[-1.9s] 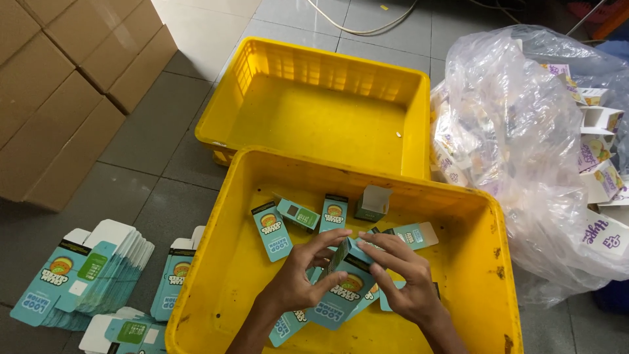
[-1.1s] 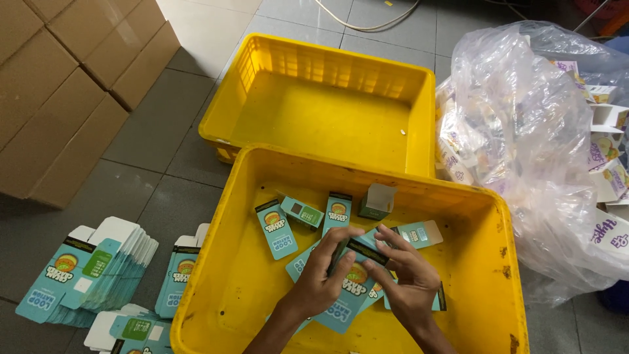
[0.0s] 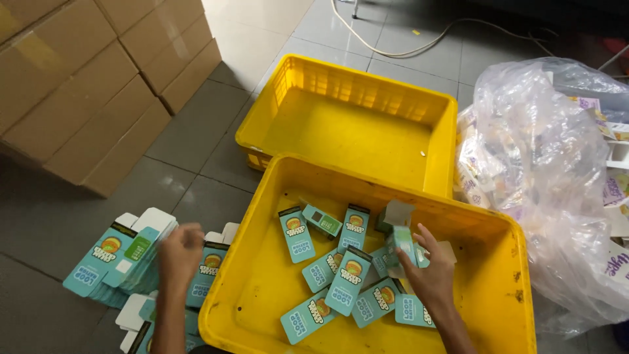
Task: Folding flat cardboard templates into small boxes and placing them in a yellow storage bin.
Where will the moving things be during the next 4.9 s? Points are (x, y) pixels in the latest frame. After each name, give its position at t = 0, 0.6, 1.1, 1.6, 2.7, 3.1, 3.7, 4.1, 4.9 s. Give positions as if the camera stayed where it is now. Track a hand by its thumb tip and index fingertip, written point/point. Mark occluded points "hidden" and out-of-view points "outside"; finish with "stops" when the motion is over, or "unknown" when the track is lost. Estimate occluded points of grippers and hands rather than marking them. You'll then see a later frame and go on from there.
teal cardboard box: (208, 267) (202, 260) (343, 269) (359, 282) (363, 295) (357, 293) (357, 290) (353, 289) (350, 289)
left hand: (198, 237)/(197, 231) (212, 254)/(191, 251) (333, 288)/(331, 262) (370, 315)/(349, 241) (357, 291)/(367, 272) (355, 284)/(358, 254) (362, 290)/(357, 247) (363, 293)/(360, 251) (367, 294)/(366, 259)
right hand: (398, 254)/(420, 227) (396, 254)/(409, 233) (358, 293)/(364, 265) (367, 299)/(387, 290) (372, 295)/(379, 289) (394, 313)/(399, 261) (371, 287)/(370, 266) (381, 278)/(376, 265) (383, 276)/(380, 270)

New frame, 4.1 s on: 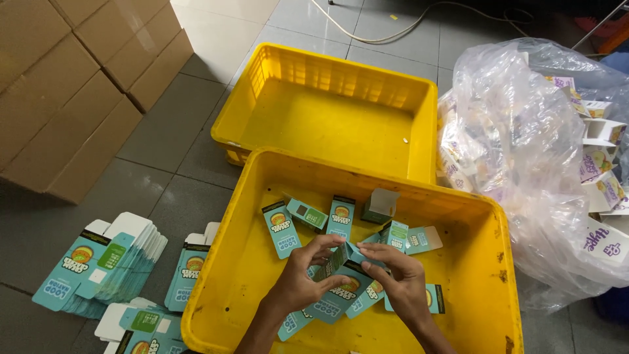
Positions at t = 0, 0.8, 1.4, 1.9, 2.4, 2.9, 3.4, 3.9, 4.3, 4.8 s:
teal cardboard box: (340, 282) (337, 282) (339, 288) (340, 288) (344, 268) (341, 252) (341, 252) hidden hidden hidden
teal cardboard box: (190, 270) (190, 270) (190, 270) (190, 270) (190, 270) (197, 266) (162, 253) (330, 275) (338, 267) (346, 259)
left hand: (350, 286)/(345, 244) (353, 287)/(351, 252) (338, 262)/(345, 243) (342, 264)/(345, 247) (321, 252)/(307, 211) (204, 266)/(180, 257) (166, 247)/(165, 251) (325, 279)/(337, 259) (345, 284)/(337, 231) (336, 255)/(327, 211)
right hand: (366, 269)/(362, 257) (369, 267)/(366, 261) (355, 280)/(359, 249) (359, 278)/(361, 256) (368, 251)/(391, 213) (370, 250)/(377, 239) (374, 251)/(373, 245) (336, 269)/(329, 241) (340, 272)/(357, 224) (353, 258)/(364, 221)

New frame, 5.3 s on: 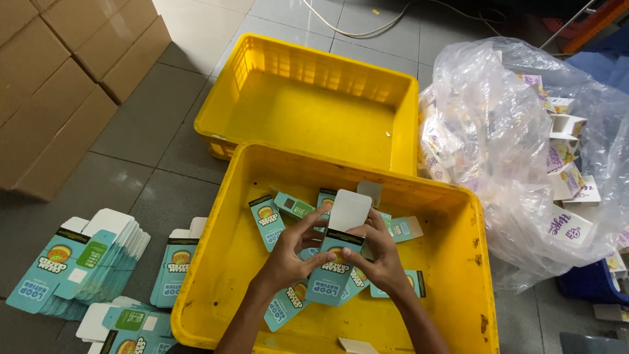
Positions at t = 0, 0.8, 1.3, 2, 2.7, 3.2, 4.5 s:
teal cardboard box: (336, 258) (328, 255) (328, 259) (330, 264) (329, 265) (332, 269) (357, 319)
left hand: (336, 262)/(329, 206) (330, 260)/(318, 214) (333, 268)/(330, 219) (335, 264)/(336, 224) (326, 249)/(324, 224) (326, 246)/(325, 230) (190, 266)/(172, 266)
right hand: (342, 255)/(345, 242) (353, 258)/(344, 248) (350, 247)/(346, 233) (354, 243)/(349, 230) (336, 261)/(345, 225) (343, 257)/(347, 238) (349, 236)/(366, 203)

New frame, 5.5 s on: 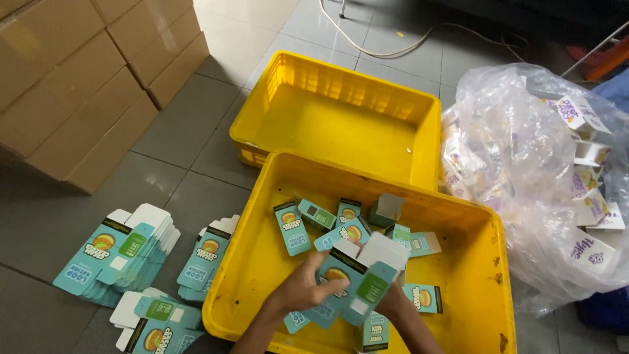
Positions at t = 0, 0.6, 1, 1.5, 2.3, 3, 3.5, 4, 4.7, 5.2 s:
teal cardboard box: (356, 280) (343, 267) (351, 262) (340, 267) (360, 267) (355, 279) (356, 275) (354, 276) (355, 283) (354, 283)
left hand: (342, 284)/(345, 262) (341, 270)/(350, 236) (346, 306)/(352, 234) (350, 270)/(341, 255) (351, 272)/(350, 223) (348, 276)/(353, 242) (349, 279)/(351, 230) (349, 280)/(356, 240) (350, 287)/(362, 240) (349, 286)/(367, 244)
right hand: (356, 274)/(361, 258) (344, 270)/(346, 250) (348, 278)/(356, 269) (349, 266)/(358, 235) (364, 267)/(371, 248) (378, 270)/(369, 252) (367, 263)/(365, 248) (376, 255)/(371, 246) (374, 259)/(371, 253) (373, 261)/(375, 259)

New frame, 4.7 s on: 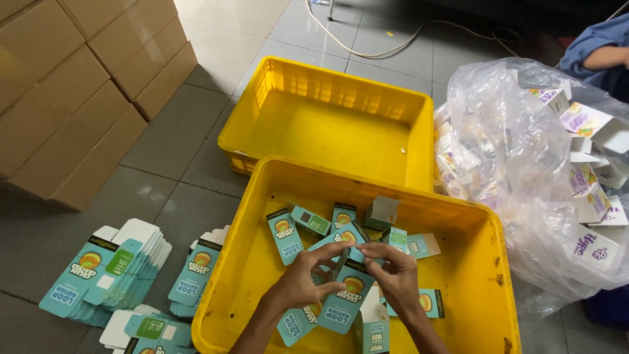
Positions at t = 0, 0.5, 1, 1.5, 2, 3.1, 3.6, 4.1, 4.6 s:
teal cardboard box: (346, 289) (345, 289) (345, 284) (341, 289) (340, 289) (347, 272) (344, 266) (344, 266) hidden
teal cardboard box: (196, 267) (196, 267) (196, 267) (196, 267) (196, 267) (196, 267) (206, 266) (205, 260) (341, 276)
left hand: (341, 294)/(351, 244) (340, 293)/(356, 248) (339, 275)/(344, 236) (339, 268)/(340, 245) (338, 267)/(341, 247) (245, 213)/(247, 205) (201, 266)/(189, 262) (216, 251)/(212, 247) (343, 306)/(325, 303)
right hand: (366, 263)/(361, 256) (364, 265)/(366, 263) (355, 271)/(358, 237) (354, 274)/(353, 245) (357, 269)/(354, 249) (358, 269)/(401, 218) (361, 252)/(364, 236) (362, 259)/(358, 253) (341, 292)/(343, 256)

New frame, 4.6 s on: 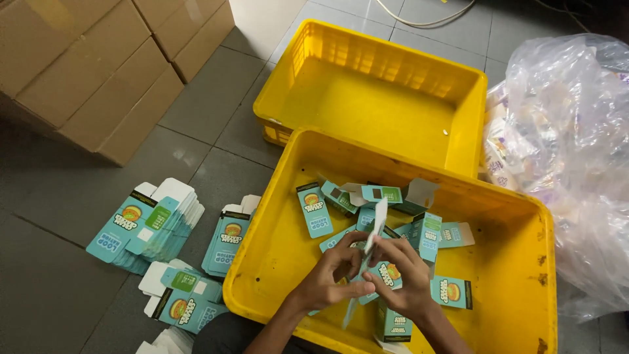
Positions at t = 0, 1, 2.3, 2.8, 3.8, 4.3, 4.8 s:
teal cardboard box: (368, 258) (376, 257) (366, 267) (367, 270) (363, 269) (366, 270) (368, 272)
left hand: (369, 289)/(350, 283) (366, 257)/(362, 214) (362, 265)/(357, 221) (364, 268)/(366, 230) (362, 258)/(362, 225) (360, 254)/(371, 221) (355, 252)/(363, 231)
right hand: (366, 274)/(372, 238) (380, 250)/(395, 215) (384, 259)/(382, 245) (393, 247)/(388, 234) (388, 251)/(385, 238) (372, 260)/(373, 233) (378, 259)/(377, 237)

